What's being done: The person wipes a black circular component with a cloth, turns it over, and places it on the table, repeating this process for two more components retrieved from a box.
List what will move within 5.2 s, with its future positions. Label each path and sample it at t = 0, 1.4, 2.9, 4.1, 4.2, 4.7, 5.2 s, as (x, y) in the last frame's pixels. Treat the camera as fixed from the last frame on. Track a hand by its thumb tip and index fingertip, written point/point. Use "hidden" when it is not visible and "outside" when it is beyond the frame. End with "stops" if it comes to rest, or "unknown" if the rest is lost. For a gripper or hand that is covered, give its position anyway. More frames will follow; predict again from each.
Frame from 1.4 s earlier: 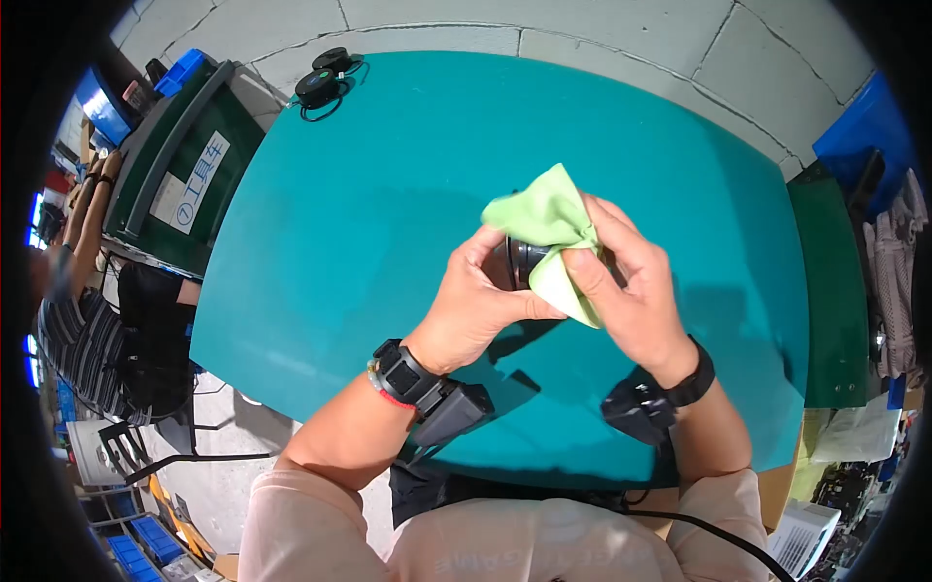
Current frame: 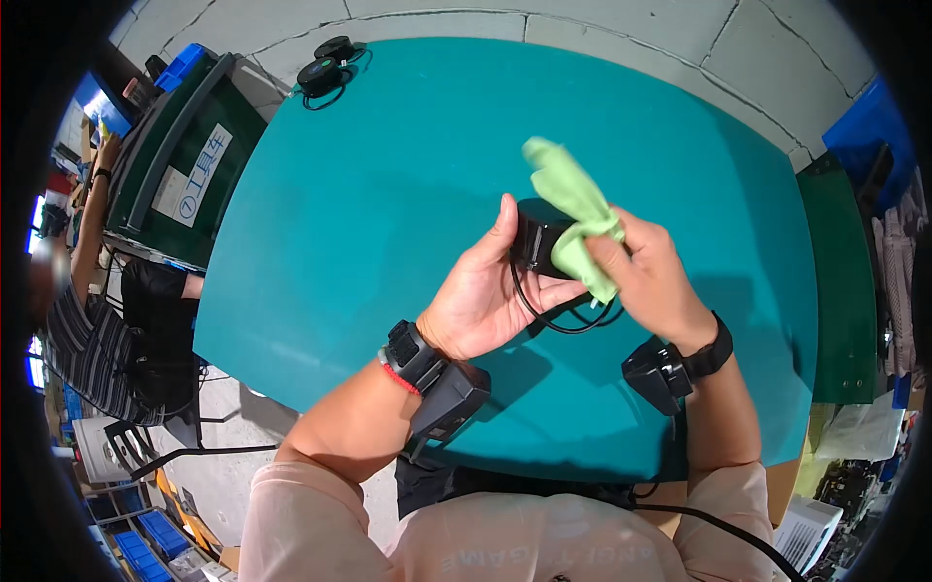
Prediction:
light green cloth: (581, 220) (693, 215) stops
black round component with cable: (542, 246) (582, 211) (437, 144) (516, 220) (508, 226) (522, 237) (562, 265)
left hand: (496, 200)/(567, 209) (542, 219)/(554, 201) (397, 152)/(428, 146) (453, 184)/(520, 176) (441, 194)/(514, 188) (461, 226)/(518, 206) (540, 260)/(570, 208)
right hand: (578, 251)/(566, 198) (574, 272)/(606, 170) (627, 219)/(616, 247) (695, 197)/(634, 173) (635, 223)/(617, 183) (650, 249)/(628, 211) (643, 208)/(642, 203)

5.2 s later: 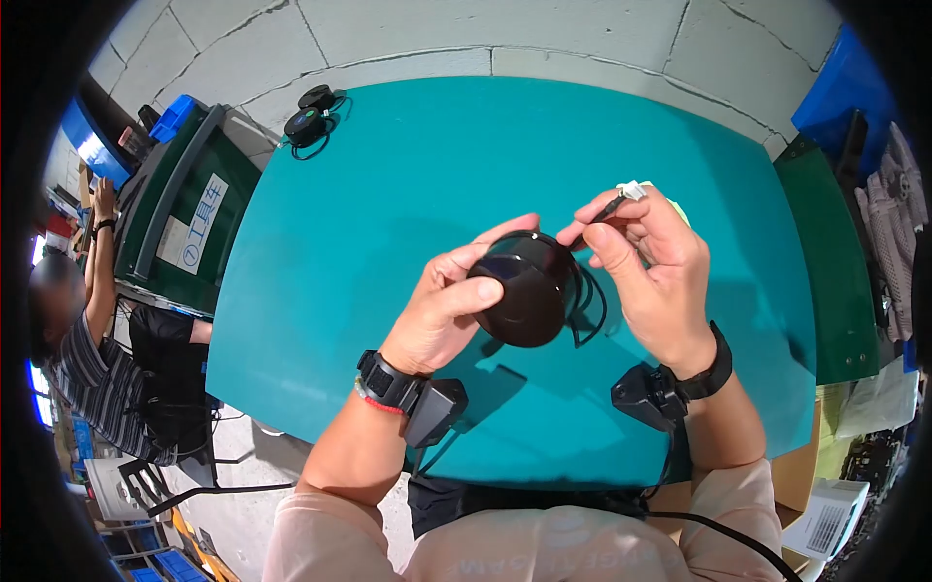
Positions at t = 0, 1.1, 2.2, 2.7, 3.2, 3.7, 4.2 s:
black round component with cable: (524, 288) (552, 290) (513, 240) (524, 249) (520, 240) (492, 230) (283, 179)
left hand: (504, 285)/(532, 235) (530, 283)/(535, 270) (486, 237)/(510, 226) (497, 242)/(516, 227) (509, 251)/(487, 214) (456, 220)/(479, 221) (263, 166)/(273, 177)
right hand: (589, 227)/(589, 222) (748, 154)/(728, 137) (588, 228)/(554, 223) (574, 238)/(563, 220) (553, 238)/(540, 234) (537, 254)/(524, 236) (528, 267)/(516, 256)

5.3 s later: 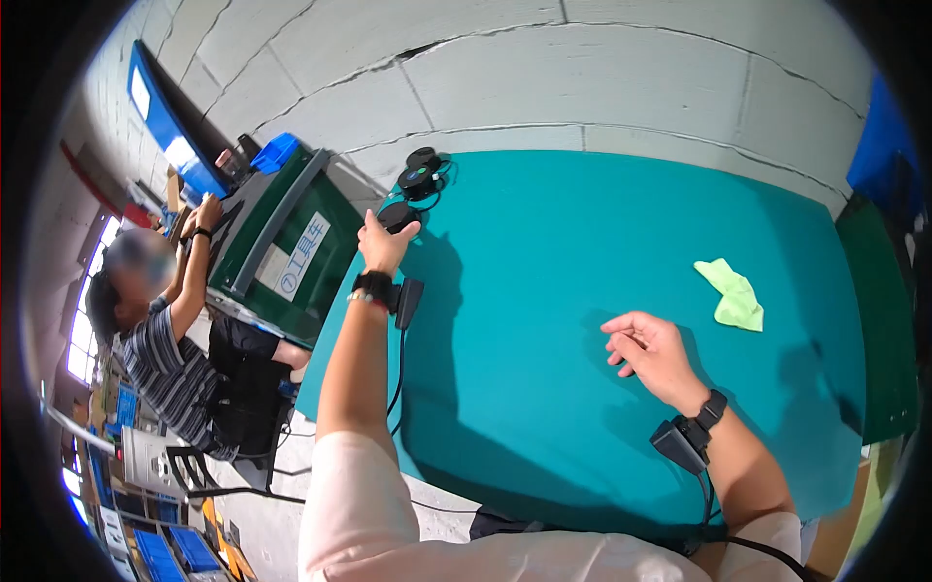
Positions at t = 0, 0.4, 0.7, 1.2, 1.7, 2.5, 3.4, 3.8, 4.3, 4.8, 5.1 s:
black round component with cable: hidden hidden hidden hidden (809, 497) (788, 534) hidden (636, 392) (654, 390) (648, 391) (655, 394)
left hand: (418, 228)/(373, 215) (618, 351)/(621, 356) (612, 365)/(614, 368) (610, 361)/(608, 365) (576, 343)/(579, 355) (583, 354)/(583, 354) (609, 352)/(607, 349) (618, 370)/(634, 367) (653, 399)/(652, 378) (642, 381)/(646, 356) (629, 371)/(638, 360)
right hand: (616, 338)/(606, 331) (614, 337)/(607, 335) (640, 351)/(629, 343) (853, 526)/(851, 523) (800, 509)/(808, 503) (812, 512)/(817, 511) unknown

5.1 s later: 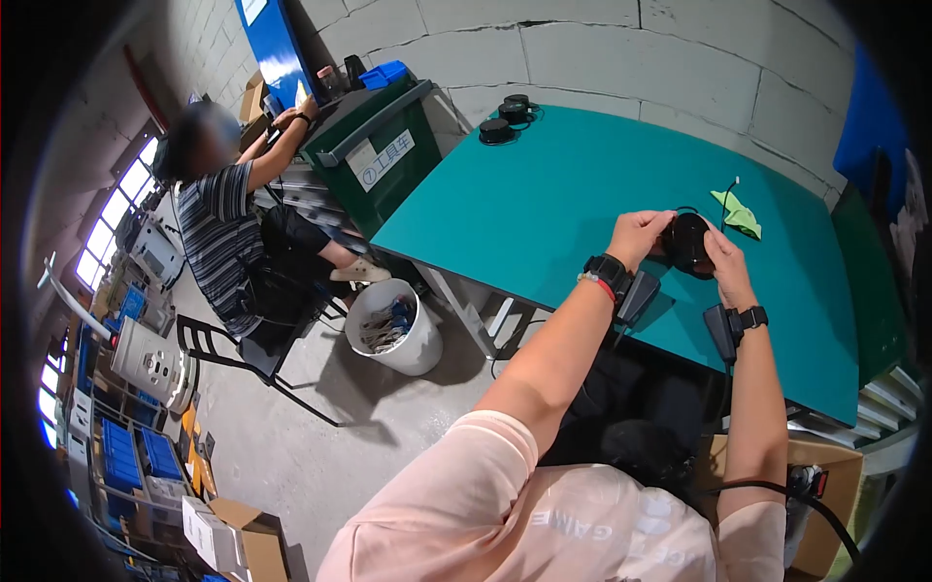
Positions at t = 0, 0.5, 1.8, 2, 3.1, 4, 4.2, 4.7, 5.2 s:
black round component with cable: (686, 240) (687, 244) (675, 237) (661, 218) (673, 224) (688, 231) (690, 235) (692, 236) (700, 235)
left hand: (669, 210)/(673, 217) (677, 233)/(675, 217) (671, 238)/(678, 214) (654, 216)/(656, 197) (663, 203)/(675, 214) (673, 218)/(672, 233) (671, 213)/(671, 231) (668, 218)/(669, 228) (670, 225)/(677, 226)
right hand: (705, 232)/(696, 217) (716, 232)/(701, 220) (749, 180)/(734, 178) (821, 152)/(806, 138) (724, 234)/(710, 230) (721, 230)/(698, 244) (713, 240)/(697, 247) (720, 240)/(701, 238) (733, 240)/(708, 237)

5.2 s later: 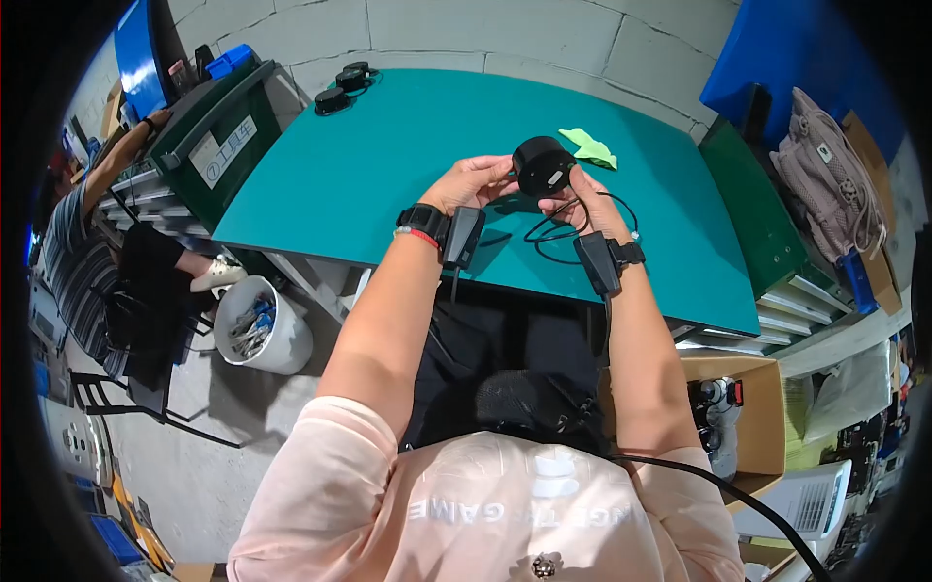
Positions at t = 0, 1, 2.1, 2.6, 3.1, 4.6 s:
black round component with cable: (542, 166) (521, 159) (426, 135) (424, 136) (484, 137) (516, 76)
left hand: (506, 160)/(517, 161) (501, 138)/(518, 155) (394, 142)/(427, 142) (384, 138)/(424, 138) (462, 129)/(471, 140) (484, 62)/(512, 75)
right hand: (579, 165)/(552, 168) (556, 180)/(545, 158) (714, 181)/(696, 176) (714, 190)/(703, 178) (571, 158)/(552, 157) (541, 94)/(541, 64)

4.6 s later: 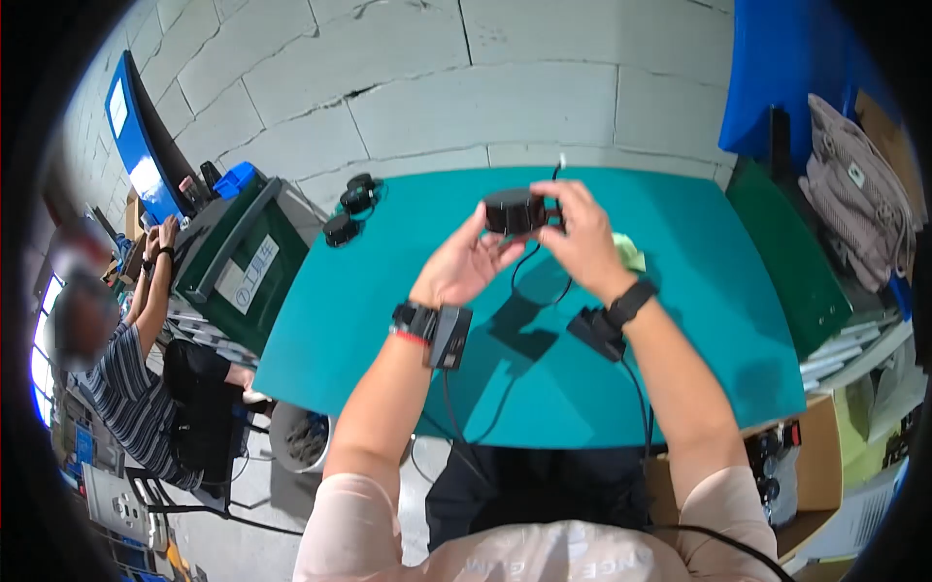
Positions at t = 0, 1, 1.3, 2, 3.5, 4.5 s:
light green cloth: (629, 253) (629, 253) (629, 253) (647, 230) (490, 255) (512, 250)
black round component with cable: (514, 212) (510, 270) (516, 270) (496, 252) (505, 278) (509, 271)
left hand: (475, 202)/(510, 208) (500, 273)/(499, 251) (501, 269)/(508, 255) (475, 246)/(496, 241) (487, 259)/(506, 246) (507, 281)/(508, 245)
right hand: (546, 229)/(539, 192) (525, 277)/(526, 248) (534, 260)/(533, 254) (652, 224)/(635, 171) (513, 255)/(501, 229) (530, 248)/(526, 243)

